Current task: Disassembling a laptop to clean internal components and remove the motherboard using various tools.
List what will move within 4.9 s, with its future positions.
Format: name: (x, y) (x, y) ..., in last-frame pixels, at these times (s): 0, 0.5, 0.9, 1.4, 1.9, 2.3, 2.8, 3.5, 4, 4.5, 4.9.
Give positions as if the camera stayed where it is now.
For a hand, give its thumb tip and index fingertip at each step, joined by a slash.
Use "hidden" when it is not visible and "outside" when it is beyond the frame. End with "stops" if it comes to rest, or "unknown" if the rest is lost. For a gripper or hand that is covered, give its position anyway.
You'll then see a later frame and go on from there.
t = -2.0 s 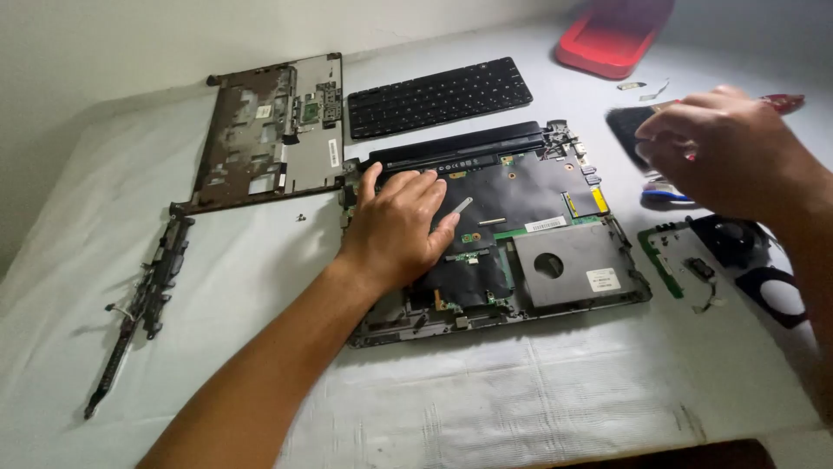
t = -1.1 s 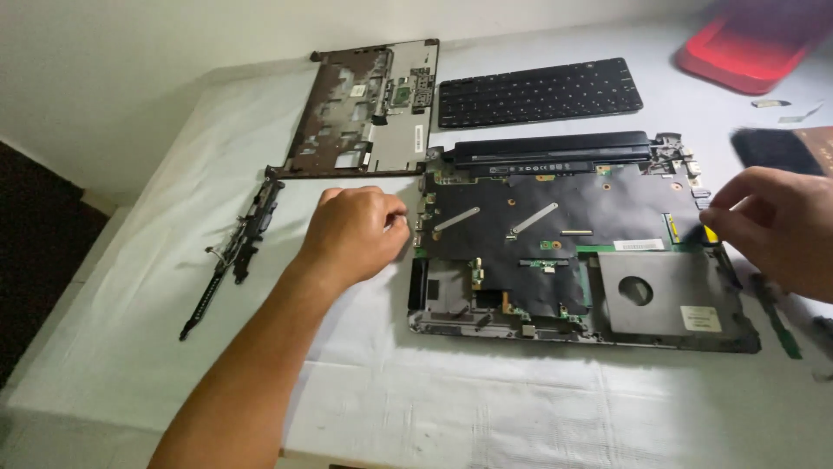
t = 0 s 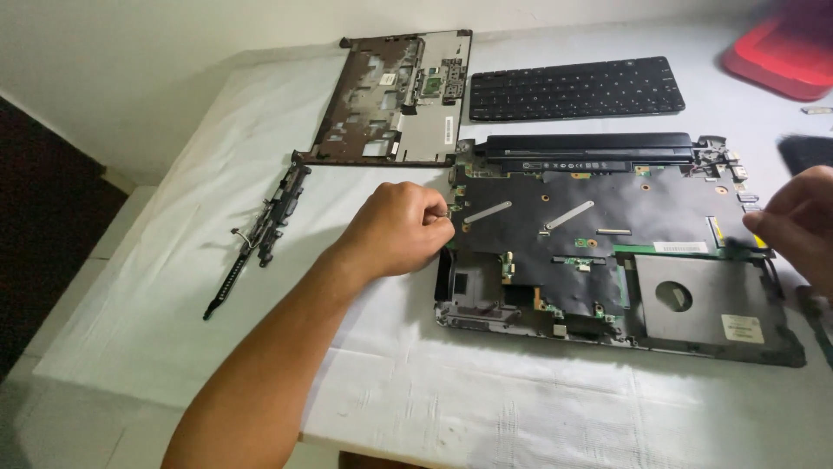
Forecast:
left hand: (436, 225)/(429, 239) (437, 222)/(435, 237) (436, 221)/(436, 237) (436, 223)/(442, 235) (438, 219)/(443, 219) (435, 217)/(439, 228) (440, 217)/(420, 227) (449, 204)/(436, 227) (448, 205)/(439, 223) (455, 207)/(445, 206) (454, 211)/(444, 201)
right hand: (741, 215)/(766, 224) (744, 213)/(771, 223) (738, 222)/(761, 231) (778, 233)/(753, 225) (783, 221)/(748, 187) (789, 224)/(751, 193) (759, 213)/(750, 182) (752, 213)/(748, 180) stops

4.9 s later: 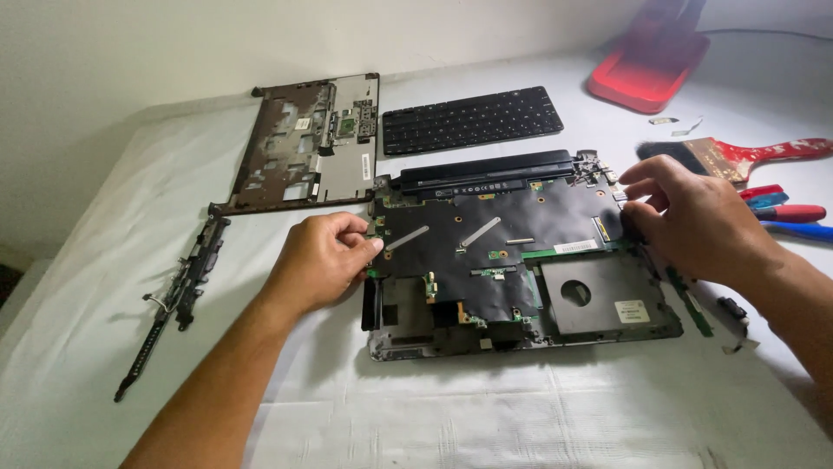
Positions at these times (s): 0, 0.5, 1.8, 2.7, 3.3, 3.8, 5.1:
left hand: (379, 243)/(369, 234) (380, 244)/(371, 237) (379, 245)/(370, 240) (387, 249)/(371, 244) (387, 249)/(369, 247) (383, 250)/(368, 245) (475, 240)/(450, 195)
right hand: (629, 206)/(625, 183) (632, 207)/(627, 182) (593, 254)/(611, 194) (597, 247)/(618, 186) (598, 243)/(619, 186) (598, 244)/(617, 186) (595, 249)/(607, 192)

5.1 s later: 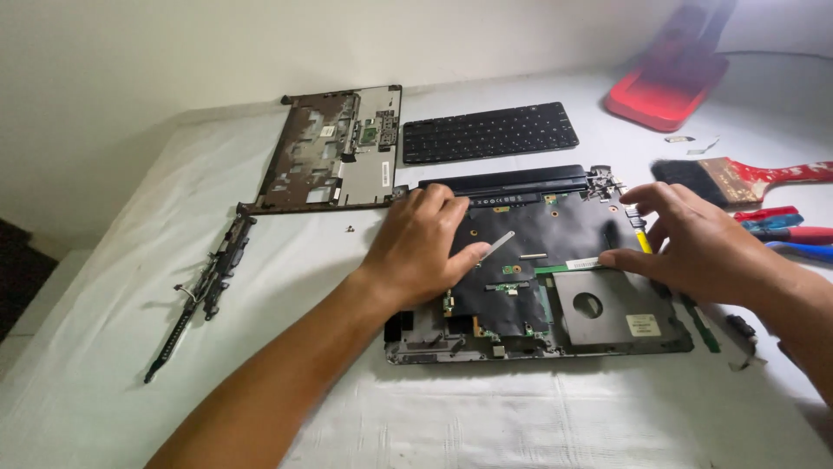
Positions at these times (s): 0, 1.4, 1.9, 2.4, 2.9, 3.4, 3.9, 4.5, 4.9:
black-covered laptop motherboard: (514, 251) (513, 255) (515, 254) (513, 255) (510, 256) (511, 248) (511, 241) (513, 229) (512, 229)
left hand: (488, 249)/(465, 205) (505, 278)/(501, 227) (527, 304)/(511, 241) (508, 294)/(496, 228) (416, 251)/(376, 263) (415, 241)/(379, 261) (410, 229)/(361, 248) (394, 200)/(388, 233) (393, 197)/(360, 229)
right hand: (605, 262)/(620, 207) (607, 265)/(619, 215) (607, 263)/(618, 216) (608, 263)/(621, 212) (610, 252)/(623, 207) (616, 226)/(631, 204) (615, 218)/(630, 212) (651, 179)/(641, 198) (632, 203)/(629, 197)

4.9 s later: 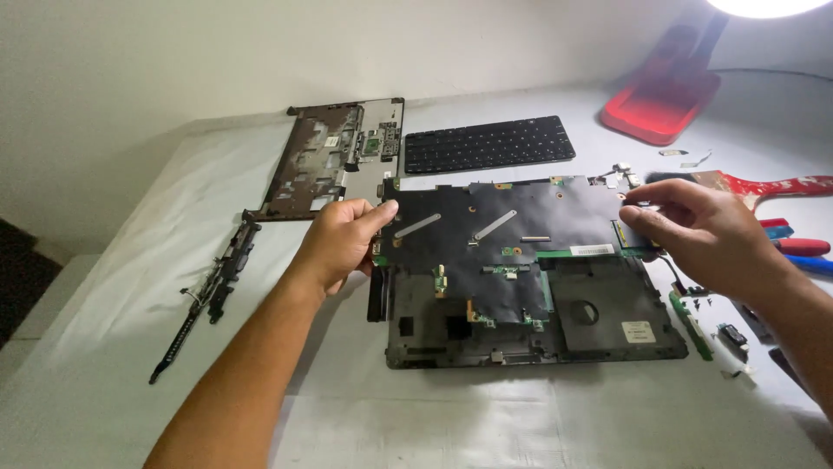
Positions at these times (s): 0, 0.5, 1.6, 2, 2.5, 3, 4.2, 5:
black-covered laptop motherboard: (512, 237) (514, 253) (515, 259) (514, 259) (517, 262) (507, 261) stops
red-handled paintbrush: (731, 186) (731, 186) (731, 186) (731, 186) (731, 186) (740, 194) (600, 182) (593, 126)
left hand: (396, 204)/(364, 234) (408, 231)/(386, 247) (407, 240)/(390, 253) (409, 241)/(393, 242) (412, 244)/(393, 244) stops
right hand: (628, 213)/(626, 207) (619, 231)/(622, 229) (617, 238)/(623, 218) (614, 240)/(621, 222) (699, 186)/(710, 176) (795, 192)/(788, 180) (608, 211)/(621, 193) (612, 146)/(616, 136)

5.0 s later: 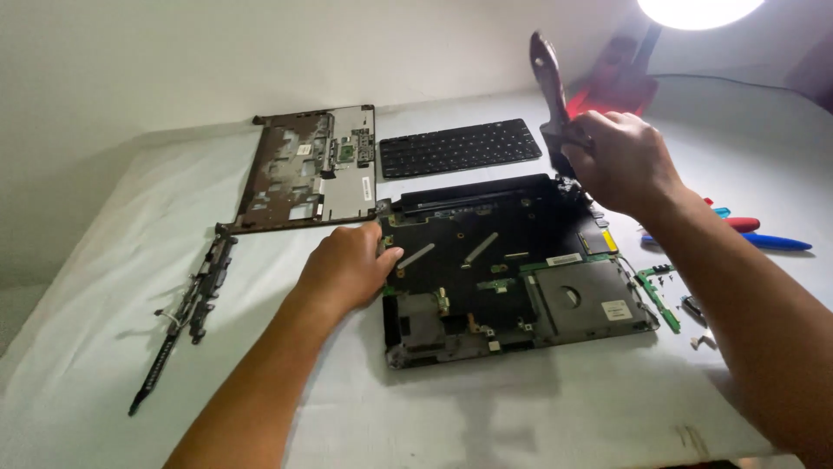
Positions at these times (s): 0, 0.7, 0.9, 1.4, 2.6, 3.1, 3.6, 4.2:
red-handled paintbrush: (557, 128) (368, 192) (367, 218) (377, 279) (493, 260) (482, 258) (510, 261) (544, 211)
left hand: (398, 254)/(374, 251) (361, 246)/(374, 249) (353, 251)/(373, 254) (360, 256)/(375, 259) (368, 252)/(375, 254) (368, 254)/(365, 261) (371, 255)/(373, 260) (374, 256)/(374, 258)
right hand: (574, 145)/(576, 136) (388, 216)/(386, 196) (393, 239)/(385, 216) (398, 298)/(389, 281) (497, 286)/(531, 285) (479, 288)/(486, 274) (506, 293)/(522, 274) (545, 239)/(542, 229)

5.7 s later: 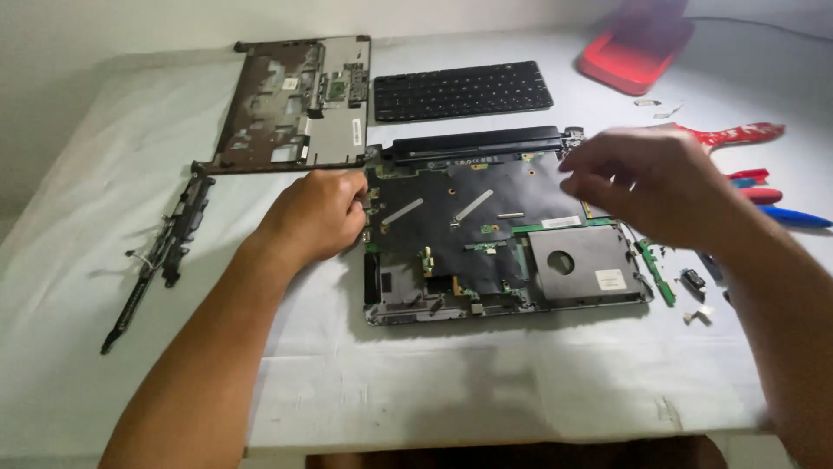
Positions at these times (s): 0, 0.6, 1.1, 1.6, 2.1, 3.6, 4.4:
left hand: (348, 207)/(352, 213) (346, 203)/(342, 214) (345, 203)/(345, 214) (450, 300)/(470, 291) (447, 314)/(465, 294) (449, 294)/(456, 264) (451, 296)/(458, 261)
right hand: (568, 185)/(565, 170) (512, 287)/(514, 288) (512, 287)/(515, 287) (511, 288)/(514, 293) (509, 285)/(517, 291) (505, 272)/(498, 247) (491, 246)/(495, 242)

